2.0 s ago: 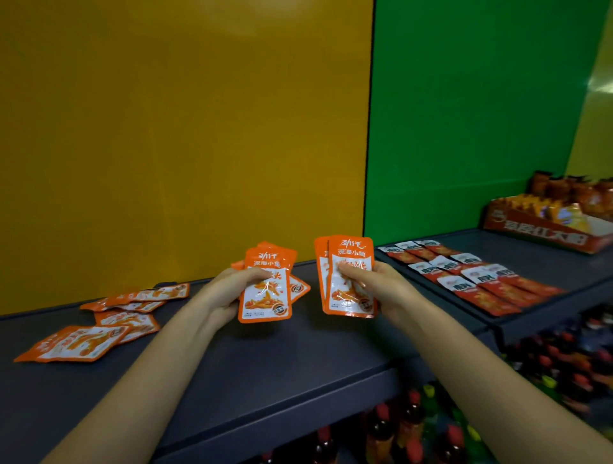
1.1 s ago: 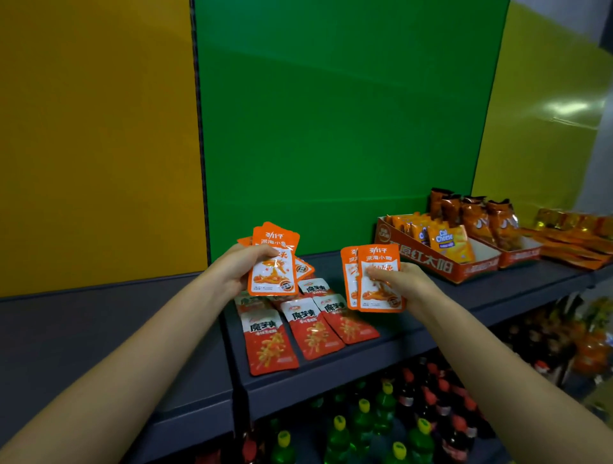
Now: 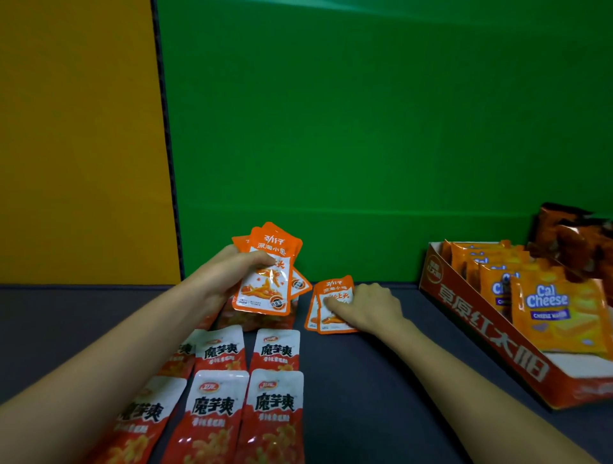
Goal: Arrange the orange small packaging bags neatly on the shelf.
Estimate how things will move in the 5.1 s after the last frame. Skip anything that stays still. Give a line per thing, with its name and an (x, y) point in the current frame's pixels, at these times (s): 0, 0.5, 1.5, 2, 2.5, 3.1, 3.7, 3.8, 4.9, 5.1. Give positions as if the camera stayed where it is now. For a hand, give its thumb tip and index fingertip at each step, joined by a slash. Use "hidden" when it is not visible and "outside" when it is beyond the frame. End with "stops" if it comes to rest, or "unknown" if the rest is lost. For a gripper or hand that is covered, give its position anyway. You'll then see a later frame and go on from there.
orange snack packet: (335, 305) (376, 295) (375, 304) (374, 311) stops
orange snack packet: (314, 310) (341, 311) (341, 311) (341, 311) (341, 311) (341, 311) (341, 311) (341, 311) hidden hidden
orange snack packet: (265, 274) (263, 276) (293, 294) (347, 277) (410, 309) (412, 308) stops
orange snack packet: hidden hidden hidden (293, 280) (296, 281) (323, 295) (395, 352) (395, 354) (403, 377) hidden
orange snack packet: hidden hidden hidden (265, 266) (267, 268) (295, 279) (334, 350) (335, 352) (340, 367) (340, 367)
left hand: (276, 263)/(274, 264) (273, 266)/(271, 267) (289, 268)/(298, 279) (286, 272)/(290, 276) (285, 272)/(290, 276) (310, 287)/(315, 286) (329, 315)/(321, 318) (331, 316)/(317, 319) (237, 296)/(229, 294) (128, 322)/(122, 323)
right hand: (326, 293)/(350, 298) (367, 279)/(376, 300) (292, 286)/(301, 285) (350, 264)/(351, 269) (425, 300)/(432, 289) (351, 274)/(347, 307) (394, 312)/(400, 332) (392, 315)/(412, 331) (310, 310)/(308, 311) (213, 318)/(216, 314)

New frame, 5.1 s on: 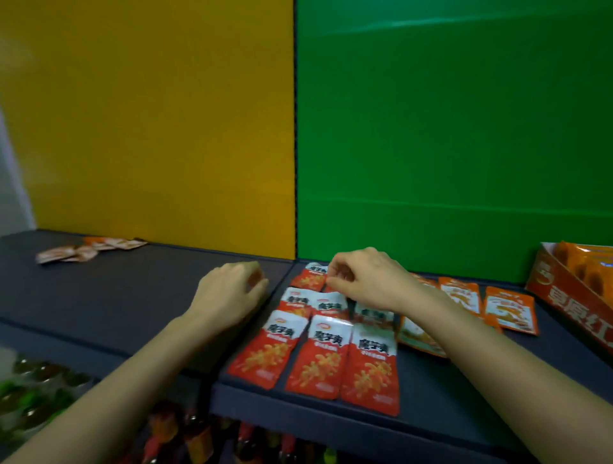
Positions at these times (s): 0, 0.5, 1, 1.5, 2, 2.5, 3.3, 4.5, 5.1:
orange snack packet: hidden (111, 243) (111, 243) (100, 240) (107, 242) (95, 243) (87, 243) (269, 321) (523, 352)
orange snack packet: hidden hidden (86, 244) (86, 244) (86, 244) (84, 246) (86, 244) (214, 280) (357, 275)
orange snack packet: (57, 255) (57, 255) (57, 255) (64, 249) (86, 248) (89, 249) (89, 244) (207, 275) (330, 263)
orange snack packet: (83, 255) (83, 255) (83, 255) (83, 255) (83, 255) (75, 263) (91, 266) (216, 335) (362, 335)
left hand: (268, 271)/(262, 272) (30, 303)/(30, 309) outside (54, 250)/(50, 258) (85, 245)/(70, 242) (85, 249)/(82, 238) (84, 248)/(93, 239) (207, 286)/(217, 262) (340, 282)/(344, 257)
right hand: (323, 276)/(324, 275) (93, 299)/(107, 298) (82, 265)/(94, 267) (109, 237)/(122, 236) (103, 241)/(129, 244) (97, 243)/(108, 239) (93, 242)/(110, 240) (283, 305)/(298, 305) (517, 339)/(523, 343)

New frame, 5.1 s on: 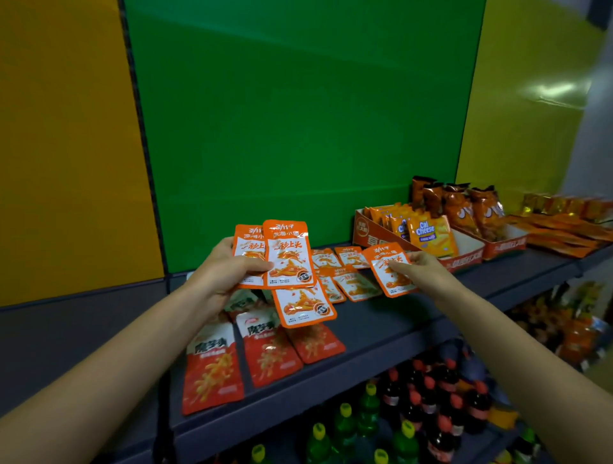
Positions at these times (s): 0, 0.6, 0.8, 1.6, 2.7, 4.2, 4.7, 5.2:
orange snack packet: (393, 269) (379, 272) (379, 273) (395, 267) stops
orange snack packet: (288, 255) (317, 242) (334, 252) (363, 262) (357, 317) stops
orange snack packet: (250, 255) (279, 247) (296, 259) (312, 272) (288, 271) (388, 306) stops
orange snack packet: (304, 302) (325, 289) (343, 297) (358, 310) (330, 295) (406, 297) (412, 298) (412, 298)
left hand: (274, 267)/(262, 246) (305, 255)/(289, 238) (326, 265)/(305, 248) (337, 272)/(311, 259) (314, 269)/(291, 257) (413, 306)/(397, 296) (382, 274)/(364, 270) (317, 260)/(307, 266)
right hand: (386, 263)/(387, 265) (376, 266)/(384, 264) (380, 259)/(385, 248) (357, 265)/(359, 265) (360, 283)/(373, 295) (419, 270)/(421, 268) (402, 266)/(386, 254) (348, 252)/(343, 257)

